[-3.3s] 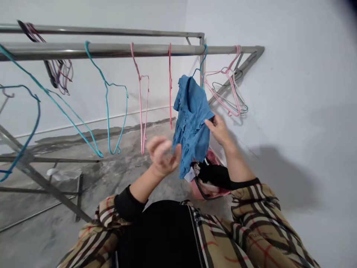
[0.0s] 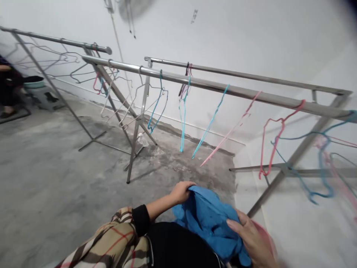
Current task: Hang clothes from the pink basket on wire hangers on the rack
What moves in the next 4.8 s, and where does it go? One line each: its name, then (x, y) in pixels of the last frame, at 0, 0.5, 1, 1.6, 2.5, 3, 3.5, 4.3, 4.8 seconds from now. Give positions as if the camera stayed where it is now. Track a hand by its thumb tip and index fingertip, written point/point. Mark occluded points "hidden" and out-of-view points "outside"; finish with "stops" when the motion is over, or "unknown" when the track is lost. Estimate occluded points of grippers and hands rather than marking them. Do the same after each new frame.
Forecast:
blue ruffled garment: (209, 220) (155, 201) (71, 173) (48, 165) (101, 169) (84, 172) (54, 179) (64, 168) (89, 164)
white wire hanger: (109, 93) (109, 93) (109, 93) (109, 93) (109, 93) (109, 93) (109, 93) (113, 142) (119, 140)
white wire hanger: (133, 104) (133, 104) (133, 104) (146, 105) hidden hidden hidden hidden hidden
left hand: (189, 191)/(198, 187) (134, 171)/(133, 167) (67, 158)/(78, 156) (54, 151)/(65, 150) (100, 152)/(106, 149) (86, 153)/(92, 151) (61, 159)/(68, 157) (63, 143)/(66, 143) (79, 140)/(83, 138)
right hand: (226, 221)/(217, 209) (170, 213)/(167, 218) (127, 130)/(136, 124) (138, 106)/(144, 108) unknown

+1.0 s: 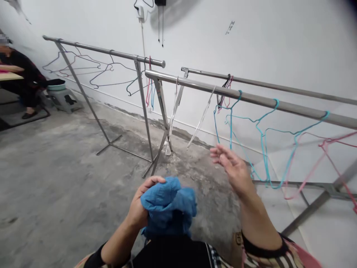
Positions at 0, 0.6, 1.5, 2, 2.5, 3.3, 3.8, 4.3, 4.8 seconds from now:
blue ruffled garment: (168, 207) (132, 192) (190, 200) (173, 203) (143, 210) (140, 193) (161, 188) (174, 192) (156, 204)
white wire hanger: (174, 113) (174, 113) (174, 113) (174, 113) (174, 113) (182, 163) (187, 161) (191, 159) (198, 204)
white wire hanger: (202, 119) (217, 125) hidden hidden hidden hidden hidden hidden hidden
left hand: (162, 188)/(162, 183) (138, 177)/(138, 172) (188, 179)/(182, 173) (172, 180)/(169, 175) (145, 185)/(145, 182) (138, 165)/(134, 162) (155, 162)/(154, 159) (165, 181)/(161, 189) (159, 173)/(159, 176)
right hand: (217, 157)/(214, 146) (212, 125)/(210, 126) unknown

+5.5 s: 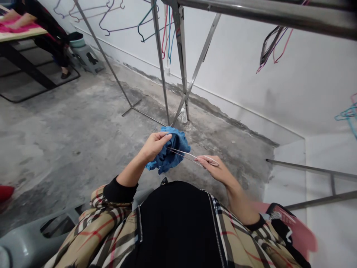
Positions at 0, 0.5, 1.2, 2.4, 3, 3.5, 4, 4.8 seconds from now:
blue ruffled garment: (169, 150) (182, 149) (176, 153) (180, 151) (188, 147) (197, 152) (205, 156) (183, 137)
white wire hanger: (191, 156) (202, 154) (204, 136) (188, 135) (191, 133) (197, 131) (215, 136) (195, 119)
left hand: (173, 135)/(176, 139) (188, 154)/(192, 146) (176, 134)/(181, 131) (158, 135)/(160, 131) (165, 126)/(169, 124) (174, 128)/(177, 126) (169, 127)/(171, 119) (214, 153)/(215, 138)
right hand: (199, 159)/(194, 163) (192, 151)/(194, 158) (196, 151)/(196, 152) (215, 152)/(213, 152) (224, 146)/(218, 142) (226, 148)/(220, 146) (247, 152)/(240, 147) (206, 144)/(202, 138)

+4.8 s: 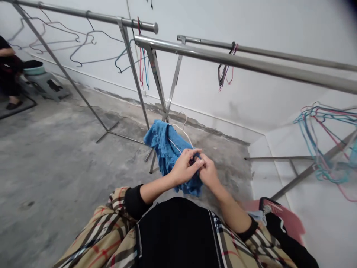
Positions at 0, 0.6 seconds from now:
white wire hanger: (181, 136) (180, 105)
left hand: (205, 164)/(202, 150) (187, 124)/(187, 113)
right hand: (195, 157)/(190, 152) (191, 163)/(203, 144)

